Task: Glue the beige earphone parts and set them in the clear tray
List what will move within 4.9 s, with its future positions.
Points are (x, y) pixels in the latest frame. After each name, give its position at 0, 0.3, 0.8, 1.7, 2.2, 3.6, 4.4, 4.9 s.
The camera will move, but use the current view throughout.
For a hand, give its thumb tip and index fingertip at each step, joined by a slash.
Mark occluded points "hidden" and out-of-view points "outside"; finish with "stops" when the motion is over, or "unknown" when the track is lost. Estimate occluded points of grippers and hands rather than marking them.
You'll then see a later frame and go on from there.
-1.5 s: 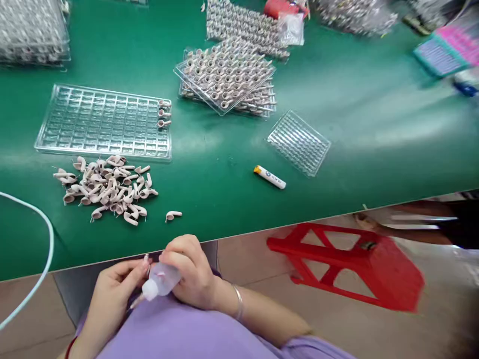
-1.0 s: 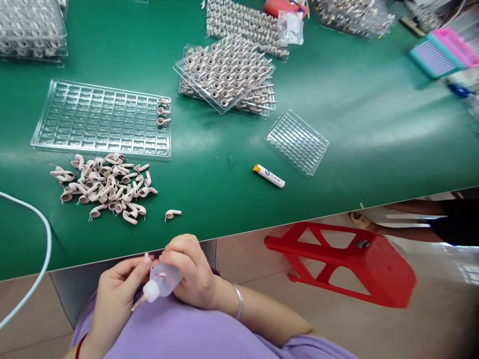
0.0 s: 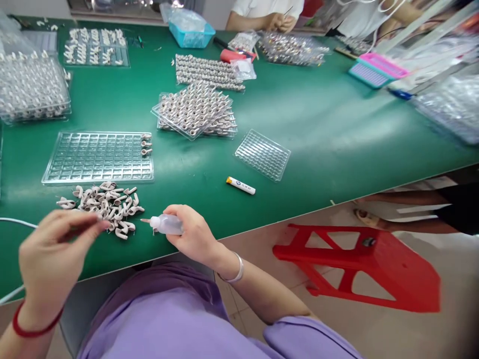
translucent glue bottle: (168, 224) (176, 224) (186, 217) (163, 252) (165, 263) (158, 254) (160, 258) (166, 259)
beige earphone part: (105, 223) (144, 152) (147, 162) stops
beige earphone part: (155, 230) (155, 230) (155, 230) (126, 259) (125, 260) (142, 280) (148, 288) (149, 287)
left hand: (106, 221)/(99, 215) (147, 150)/(142, 153) (163, 188)/(157, 201) (118, 267)/(124, 253) (121, 265)/(124, 254) (139, 281)/(144, 297) (147, 292)/(156, 299) (143, 295)/(160, 284)
right hand: (170, 228)/(164, 219) (173, 231)/(171, 215) (175, 229)/(179, 208) (158, 268)/(161, 242) (161, 276)/(156, 250) (143, 279)/(149, 249) (147, 291)/(151, 257) (147, 292)/(153, 257)

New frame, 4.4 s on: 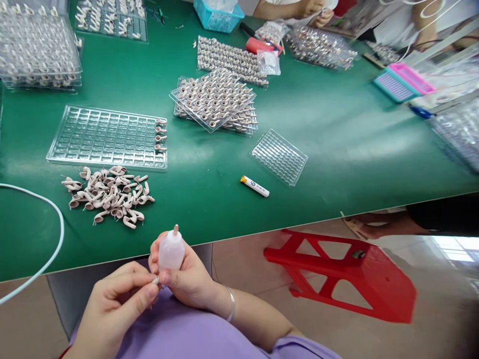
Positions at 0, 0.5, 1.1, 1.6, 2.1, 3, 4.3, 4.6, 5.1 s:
translucent glue bottle: (171, 251) (178, 253) (183, 248) (216, 202) (220, 202) (186, 217) (167, 256) (169, 256) (171, 241)
beige earphone part: (156, 281) (158, 281) (162, 275) (160, 153) (161, 153) stops
beige earphone part: hidden hidden hidden hidden hidden (128, 210) (124, 239) (123, 239) (158, 269)
left hand: (157, 286)/(166, 294) (152, 289)/(173, 280) (151, 282)/(168, 274) (155, 155)/(160, 154) (153, 151)/(156, 151) (134, 214)/(136, 207) (121, 249)/(125, 235) (121, 249)/(125, 235) (139, 274)/(162, 268)
right hand: (158, 286)/(160, 249) (159, 287)/(162, 250) (165, 282)/(165, 245) (201, 208)/(206, 196) (204, 208)/(210, 197) (179, 237)/(185, 207) (159, 272)/(160, 240) (162, 272)/(164, 241) (161, 269)/(158, 242)

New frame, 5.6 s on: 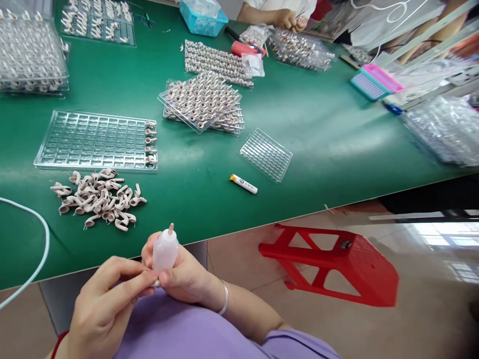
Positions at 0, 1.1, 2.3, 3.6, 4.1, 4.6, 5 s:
translucent glue bottle: (165, 251) (170, 249) (212, 197) (165, 252) (165, 256) (164, 256) (166, 235)
beige earphone part: (156, 283) (156, 277) (142, 159) (139, 165) stops
beige earphone part: hidden hidden hidden (116, 249) (118, 249) (118, 250) (135, 264)
left hand: (135, 281)/(162, 274) (142, 279)/(160, 272) (139, 161)/(141, 165) (116, 256)/(122, 246) (118, 256)/(122, 245) (117, 257)/(120, 245) (123, 274)/(137, 256)
right hand: (158, 288)/(151, 252) (157, 280)/(156, 248) (209, 203)/(203, 192) (156, 270)/(158, 240) (157, 271)/(155, 242) (157, 269)/(156, 243) (153, 261)/(157, 230)

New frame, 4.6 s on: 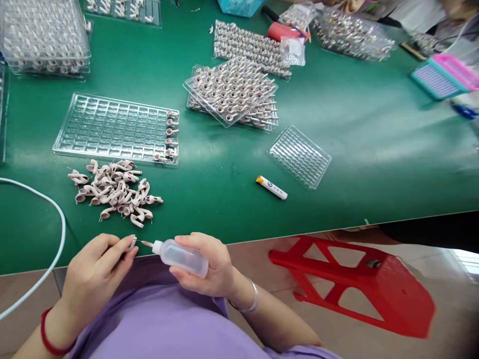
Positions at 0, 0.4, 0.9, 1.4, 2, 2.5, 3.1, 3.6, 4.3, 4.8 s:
translucent glue bottle: (182, 257) (186, 234) (175, 254) (177, 256) (230, 301) (253, 244) (249, 260) (245, 274) (251, 206) (252, 207)
beige earphone part: (132, 243) (150, 262) (169, 288) (169, 289) (159, 264) (161, 267) (171, 270) (172, 270) (158, 139) (159, 139)
left hand: (130, 250)/(134, 239) (137, 271)/(153, 254) (147, 286)/(175, 280) (147, 291)/(174, 283) (155, 278)/(162, 264) (157, 278)/(165, 268) (171, 281)/(173, 271) (172, 282)/(175, 274) (157, 135)/(157, 136) (155, 133)/(157, 141)
right hand: (173, 269)/(174, 242) (172, 262)/(175, 228) (179, 291)/(164, 248) (181, 291)/(162, 250) (225, 354)/(202, 274) (245, 266)/(217, 230) unknown

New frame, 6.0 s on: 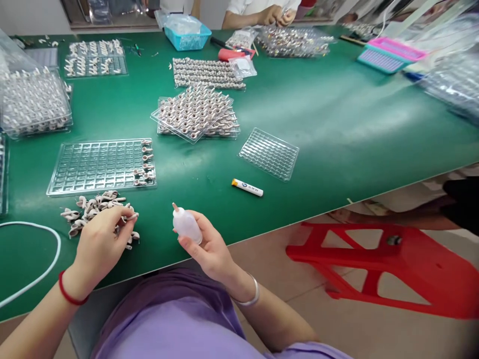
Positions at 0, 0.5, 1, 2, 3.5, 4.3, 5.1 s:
translucent glue bottle: (186, 225) (173, 257) (165, 271) (168, 252) (161, 276) (170, 270) (166, 260)
beige earphone part: (132, 216) (127, 263) (122, 266) (141, 284) (149, 305) (154, 298) (148, 287)
left hand: (135, 219)/(134, 217) (121, 272)/(129, 263) (121, 272)/(125, 264) (133, 288)/(140, 275) (134, 301)/(153, 299) (136, 302)/(155, 296) (151, 297)/(155, 289)
right hand: (180, 240)/(178, 218) (169, 277)/(169, 245) (161, 287)/(155, 258) (155, 282)/(159, 247) (152, 315)/(154, 275) (156, 304)/(162, 266) (154, 285)/(158, 259)

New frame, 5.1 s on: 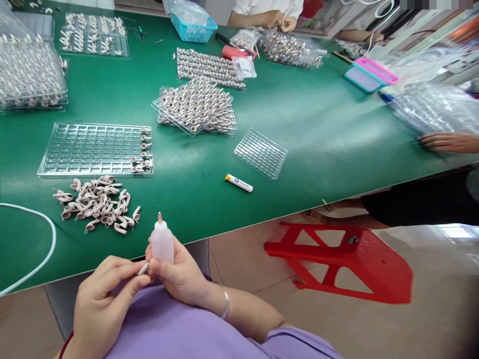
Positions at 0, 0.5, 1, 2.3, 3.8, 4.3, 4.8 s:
translucent glue bottle: (162, 243) (188, 215) (196, 200) (196, 202) (159, 253) (165, 243) (152, 239)
beige earphone part: (143, 268) (146, 251) hidden (139, 150) stops
beige earphone part: (136, 213) (136, 213) (136, 213) (142, 215) (115, 246) (116, 246) (145, 269)
left hand: (145, 277)/(150, 270) (142, 243)/(146, 240) unknown
right hand: (150, 265)/(152, 243) (178, 225)/(179, 214) (186, 208)/(190, 200) (184, 210)/(188, 201) (154, 267)/(149, 239) (156, 259)/(156, 230) (150, 264)/(142, 231)

